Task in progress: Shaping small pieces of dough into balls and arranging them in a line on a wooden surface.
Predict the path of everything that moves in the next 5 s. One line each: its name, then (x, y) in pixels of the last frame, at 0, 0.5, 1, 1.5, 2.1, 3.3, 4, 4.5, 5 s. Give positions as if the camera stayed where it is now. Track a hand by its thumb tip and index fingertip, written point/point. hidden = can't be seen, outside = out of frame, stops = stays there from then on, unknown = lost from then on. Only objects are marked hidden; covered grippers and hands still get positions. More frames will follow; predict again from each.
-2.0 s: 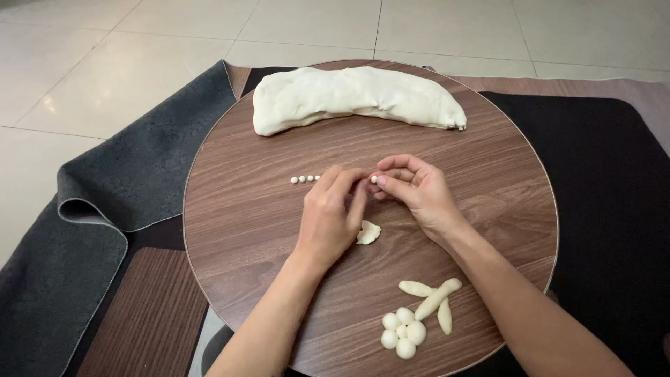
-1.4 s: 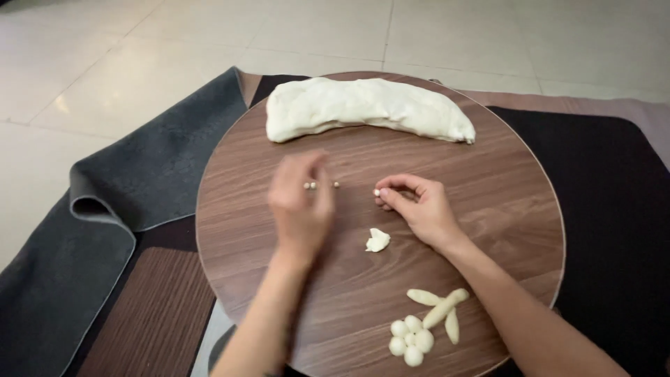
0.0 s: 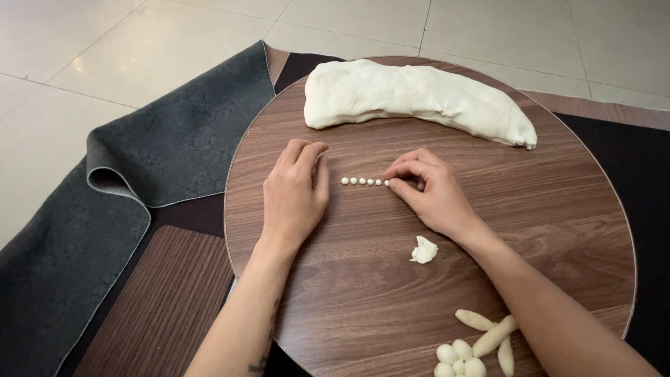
small irregular dough scrap: (424, 250) (424, 250) (424, 250) (424, 250) (424, 250) (457, 221) (451, 207) (464, 209) (473, 251)
left hand: (322, 162)/(326, 149) (325, 162)/(328, 149) (327, 163)/(330, 152) (327, 163)/(330, 151) (323, 160)/(327, 150) (450, 226)/(452, 217) (443, 211)/(446, 203) (446, 210)/(451, 204) (447, 202)/(452, 190)
right hand: (391, 186)/(386, 179) (391, 186)/(389, 180) (392, 185)/(390, 183) (392, 187)/(389, 181) (421, 198)/(411, 183) (448, 228)/(447, 207) (444, 214)/(437, 215) (446, 212)/(443, 213) (434, 242)/(455, 259)

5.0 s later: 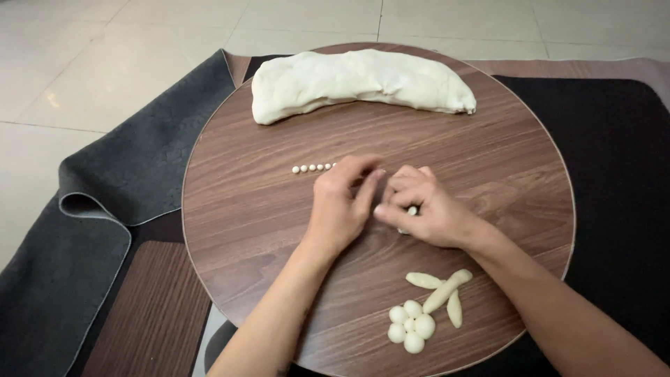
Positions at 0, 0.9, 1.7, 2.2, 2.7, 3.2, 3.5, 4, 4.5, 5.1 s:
small irregular dough scrap: (409, 216) (401, 229) stops
left hand: (380, 175)/(382, 163) (383, 187)/(394, 173) (386, 185)/(388, 181) (385, 183)/(387, 177) (381, 181)/(387, 177) (386, 186)/(389, 181) (386, 192)/(391, 182) (381, 188)/(390, 179) stops
right hand: (376, 214)/(399, 228) (394, 175)/(386, 172) (391, 184)/(385, 182) (394, 177)/(384, 182) (394, 177)/(384, 181) (388, 185)/(390, 164) (390, 181)/(392, 162) (391, 180)/(392, 161) (391, 179)/(387, 167) (394, 174)/(389, 165)

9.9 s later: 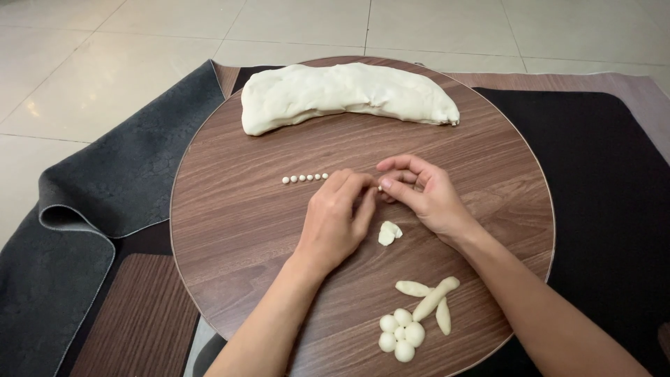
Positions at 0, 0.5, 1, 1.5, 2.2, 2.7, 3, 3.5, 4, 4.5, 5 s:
tiny dough ball: (379, 188) (379, 185) (379, 185) (379, 185) (376, 185) (376, 182) (338, 162) (323, 168) (323, 175) (318, 168) (317, 171)
left hand: (372, 191)/(377, 186) (372, 192)/(375, 188) (372, 193)/(376, 187) (375, 194)/(375, 185) (369, 190)/(371, 186) (318, 162)/(319, 144) (254, 163)/(244, 147) (261, 169)/(255, 156) (260, 170)/(255, 158) stops
right hand: (384, 183)/(381, 162) (382, 185)/(381, 161) (381, 186)/(380, 160) (383, 184)/(381, 161) (381, 189)/(381, 162) (377, 186)/(379, 164) (338, 166)/(336, 142) (325, 173)/(317, 151) (326, 180)/(317, 161) (321, 173)/(315, 161) (325, 173)/(317, 171)

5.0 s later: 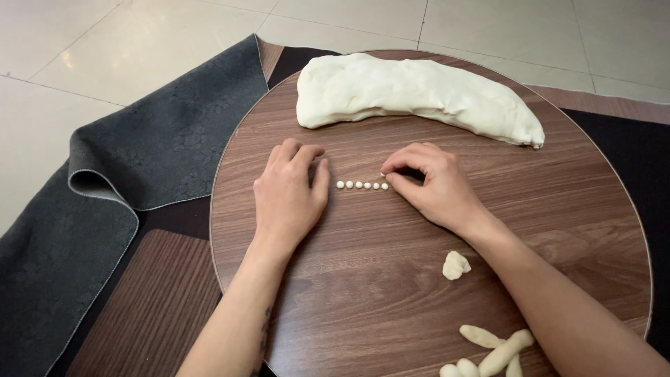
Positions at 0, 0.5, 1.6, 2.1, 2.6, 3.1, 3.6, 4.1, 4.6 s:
left hand: (322, 164)/(320, 155) (322, 164)/(320, 155) (323, 165)/(321, 157) (322, 165)/(320, 156) (329, 165)/(329, 155) (372, 189)/(380, 173) (375, 187)/(380, 173) (365, 164)/(369, 146) (426, 228)/(435, 209)
right hand: (391, 178)/(384, 175) (395, 173)/(386, 171) (387, 174)/(379, 171) (398, 171)/(383, 159) (393, 168)/(380, 161) (394, 169)/(384, 151) (394, 166)/(387, 151) (436, 156)/(424, 144) (459, 267)/(456, 244)

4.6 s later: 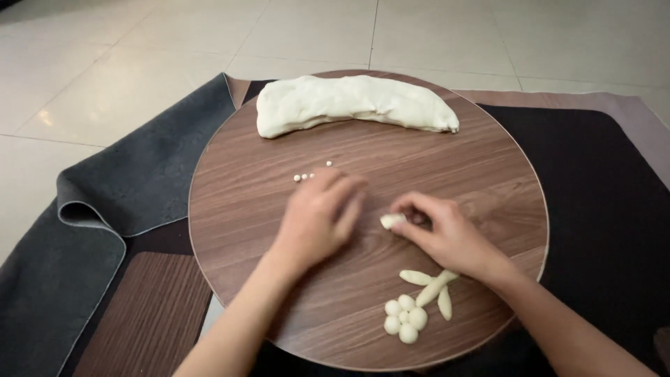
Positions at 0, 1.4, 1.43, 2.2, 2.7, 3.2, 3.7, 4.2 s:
small irregular dough scrap: (393, 221) (389, 213) (389, 213) (380, 217) (391, 252) stops
left hand: (357, 198)/(363, 183) (378, 208)/(378, 205) (379, 208)/(378, 205) (366, 199)/(371, 193) (360, 200)/(374, 187) (372, 196)/(377, 189) (366, 199)/(375, 191) (370, 200)/(375, 194)
right hand: (395, 230)/(390, 213) (384, 217)/(383, 211) (385, 217)/(383, 212) (385, 194)/(379, 204) (388, 187)/(383, 191) (379, 195)/(376, 178) (375, 199)/(369, 183) (377, 199)/(373, 185)

